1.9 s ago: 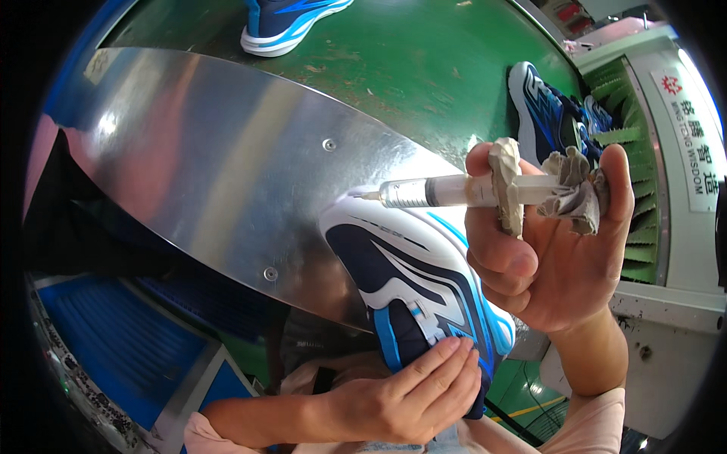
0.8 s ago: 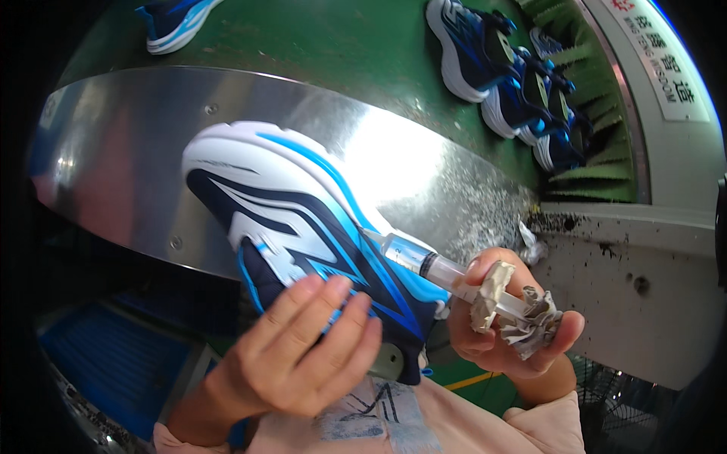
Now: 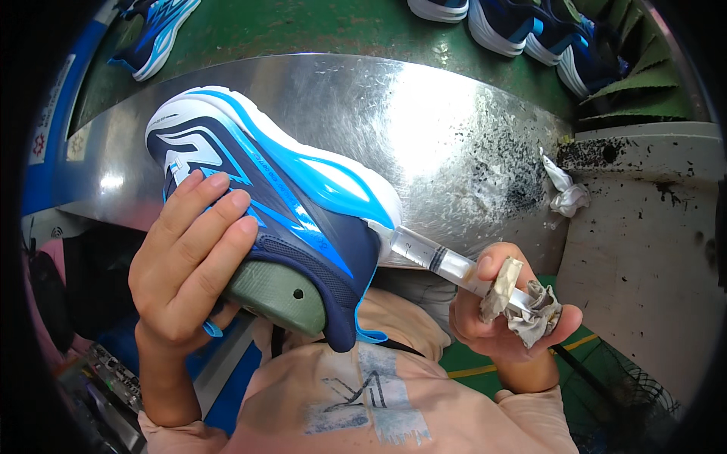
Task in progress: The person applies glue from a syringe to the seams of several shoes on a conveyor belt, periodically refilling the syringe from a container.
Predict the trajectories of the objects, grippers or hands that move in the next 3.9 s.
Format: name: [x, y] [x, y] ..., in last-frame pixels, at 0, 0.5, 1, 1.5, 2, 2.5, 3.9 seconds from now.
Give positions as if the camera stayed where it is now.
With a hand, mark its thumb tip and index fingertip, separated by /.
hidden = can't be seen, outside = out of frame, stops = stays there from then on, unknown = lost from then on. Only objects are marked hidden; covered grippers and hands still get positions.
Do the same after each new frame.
clear syringe with tape-wrapped grips: [466, 274] [450, 272] [453, 284] [484, 261] [487, 288] [457, 164] [512, 308]
navy and blue sneaker: [278, 210] [292, 203] [311, 198] [389, 180] [483, 219] [302, 228] [280, 247]
left hand: [246, 274]/[241, 216] [254, 255]/[250, 203] [260, 251]/[262, 170] [302, 233]/[351, 113] [405, 205]/[358, 118] [317, 269]/[359, 210] [248, 298]/[196, 276]
right hand: [604, 316]/[462, 268] [576, 358]/[441, 271] [556, 363]/[445, 284] [556, 317]/[448, 252] [537, 390]/[455, 262] [523, 155]/[459, 148] [624, 348]/[506, 301]

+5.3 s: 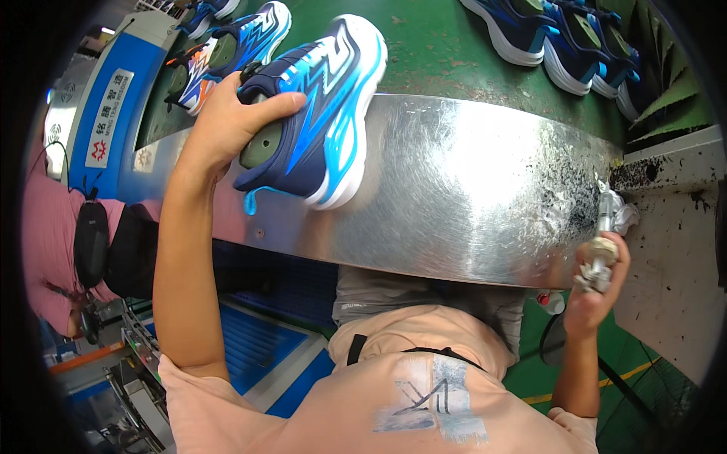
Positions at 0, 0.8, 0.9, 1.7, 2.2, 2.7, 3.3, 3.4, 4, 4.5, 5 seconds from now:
clear syringe with tape-wrapped grips: [603, 238] [556, 230] [560, 230] [553, 233] [551, 264] [600, 266] [527, 231] [541, 250] stops
navy and blue sneaker: [318, 113] outside [488, 13] stops
navy and blue sneaker: [248, 43] [248, 43] [248, 43] [267, 70] [350, 159] [362, 207] [348, 186] [354, 178] [348, 160] stops
left hand: [296, 100]/[280, 83] [442, 9]/outside [438, 18]/[435, 3] [261, 100]/[243, 90] [299, 236]/[283, 131] [318, 250]/[345, 208] [303, 228]/[326, 148] [307, 217]/[333, 125] unknown
right hand: [593, 303]/[603, 230] [512, 276]/[551, 228] [512, 275]/[552, 229] [510, 270]/[549, 227] [519, 293]/[550, 245] [606, 290]/[597, 249] [483, 270]/[526, 217] [498, 279]/[547, 230] [568, 283]/[564, 280] [576, 253]/[571, 253] [575, 251]/[573, 247]

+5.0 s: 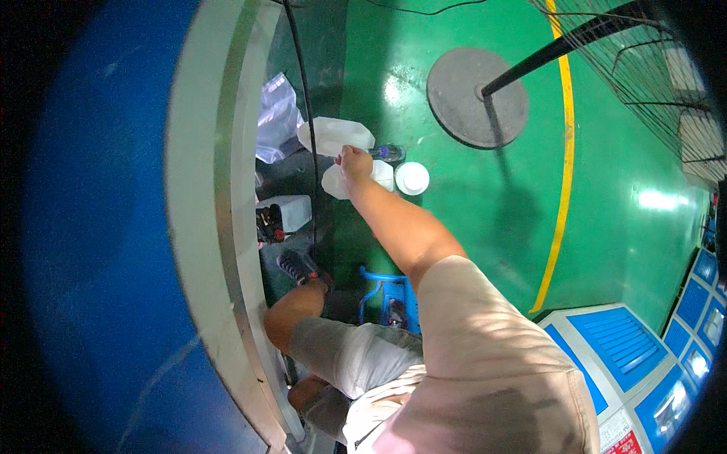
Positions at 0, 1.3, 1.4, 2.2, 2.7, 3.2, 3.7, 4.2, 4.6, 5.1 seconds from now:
small syringe with dark liquid: hidden outside outside outside outside [191, 382] [180, 380] [180, 375] [176, 374] [177, 403]
right hand: [343, 146]/[339, 149] outside outside outside outside [211, 381]/[204, 356] [198, 378]/[201, 357] [217, 367]/[210, 364] [215, 365]/[213, 366] [295, 448]/[243, 439]

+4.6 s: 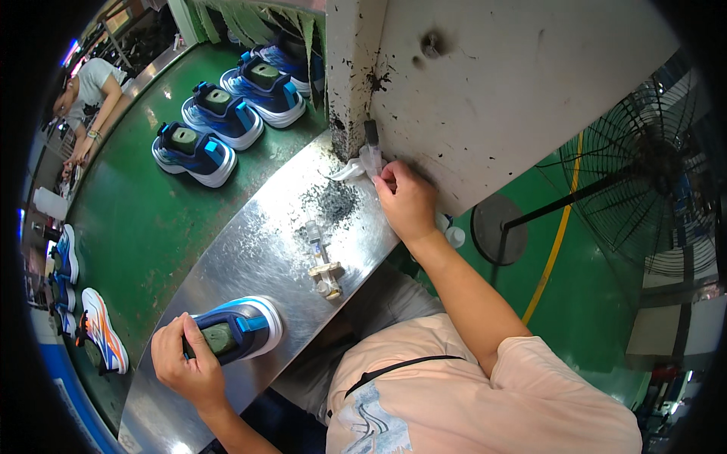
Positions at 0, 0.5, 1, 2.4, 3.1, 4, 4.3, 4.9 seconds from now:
clear syringe with tape-wrapped grips: [321, 263] [321, 263] [347, 291] [155, 370] [165, 373] [268, 359] [293, 339] [308, 298]
navy and blue sneaker: [225, 333] [219, 335] [216, 350] [230, 378] [232, 377] [238, 379] [237, 376] [240, 359]
left hand: [185, 322]/[184, 320] [216, 347]/[184, 317] [228, 380]/[206, 342] [279, 419]/[269, 400] [285, 415]/[277, 400] [279, 407]/[267, 398] [267, 406]/[253, 394] [254, 389]/[221, 369]
right hand: [376, 180]/[385, 177] [334, 314]/[310, 253] [362, 329]/[338, 278] [93, 335]/[144, 382] [99, 386]/[164, 374] [269, 358]/[286, 350] [321, 300]/[308, 334] [362, 256]/[320, 311]

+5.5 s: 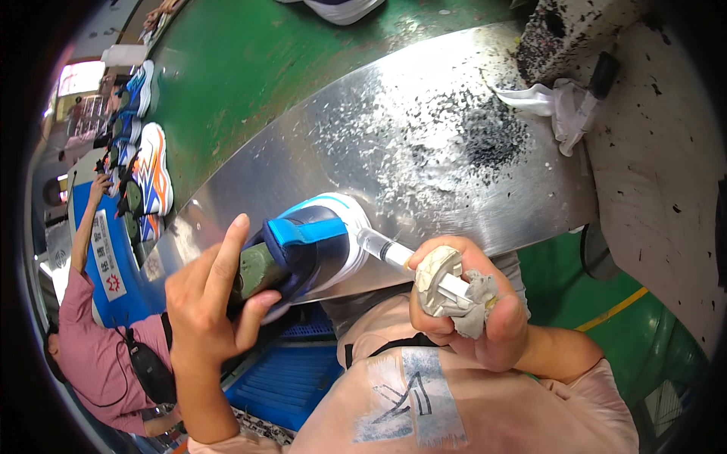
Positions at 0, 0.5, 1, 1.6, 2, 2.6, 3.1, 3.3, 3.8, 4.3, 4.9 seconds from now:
clear syringe with tape-wrapped grips: [423, 269] [394, 322] [456, 265] [197, 319] [246, 350] [410, 339] [419, 326] [403, 296] [396, 313] [437, 199] [328, 197]
navy and blue sneaker: [301, 252] [313, 269] [313, 244] [271, 317] [299, 308] [288, 306] [280, 278] [280, 260] [262, 233] [241, 236] [254, 227]
left hand: [275, 298]/[237, 221] [266, 244]/[228, 214] [282, 264]/[249, 212] [282, 354]/[258, 369] [305, 352]/[273, 365] [272, 349]/[236, 350] [261, 326]/[207, 309] [250, 305]/[203, 264] [221, 272]/[198, 211] [185, 253]/[181, 239] [208, 251]/[180, 232]
right hand: [539, 307]/[405, 259] [465, 422]/[393, 284] [552, 262]/[441, 256] [126, 291]/[225, 303] [163, 423]/[282, 333] [574, 445]/[418, 318] [513, 436]/[417, 301] [487, 390]/[402, 278] [421, 427]/[385, 308] [442, 266]/[449, 155] [310, 252]/[316, 166]

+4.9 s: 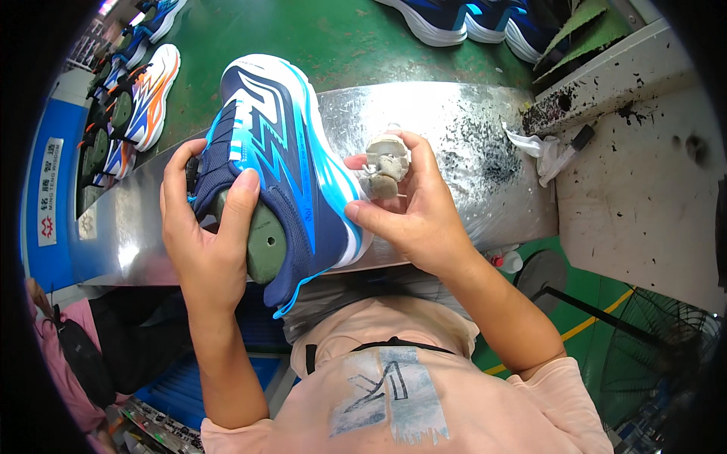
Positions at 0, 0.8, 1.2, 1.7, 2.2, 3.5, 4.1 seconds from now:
clear syringe with tape-wrapped grips: [386, 165] [442, 188] [456, 195] [453, 202] [465, 200] [533, 188] [482, 226]
navy and blue sneaker: [284, 176] [274, 175] [292, 15] [348, 4] stops
white and orange sneaker: [148, 99] [148, 99] [148, 99] [148, 99] [153, 100] [225, 187] [264, 239]
left hand: [245, 174]/[206, 147] [244, 213]/[190, 170] [293, 16]/outside [219, 78]/[218, 66] [149, 123]/[136, 124] [237, 325]/[219, 305] [243, 294]/[250, 271]
right hand: [351, 210]/[380, 138] [394, 232]/[435, 161] [419, 244]/[449, 187] [417, 250]/[447, 191] [425, 247]/[458, 191] [581, 201]/[532, 178] [462, 261]/[483, 205]

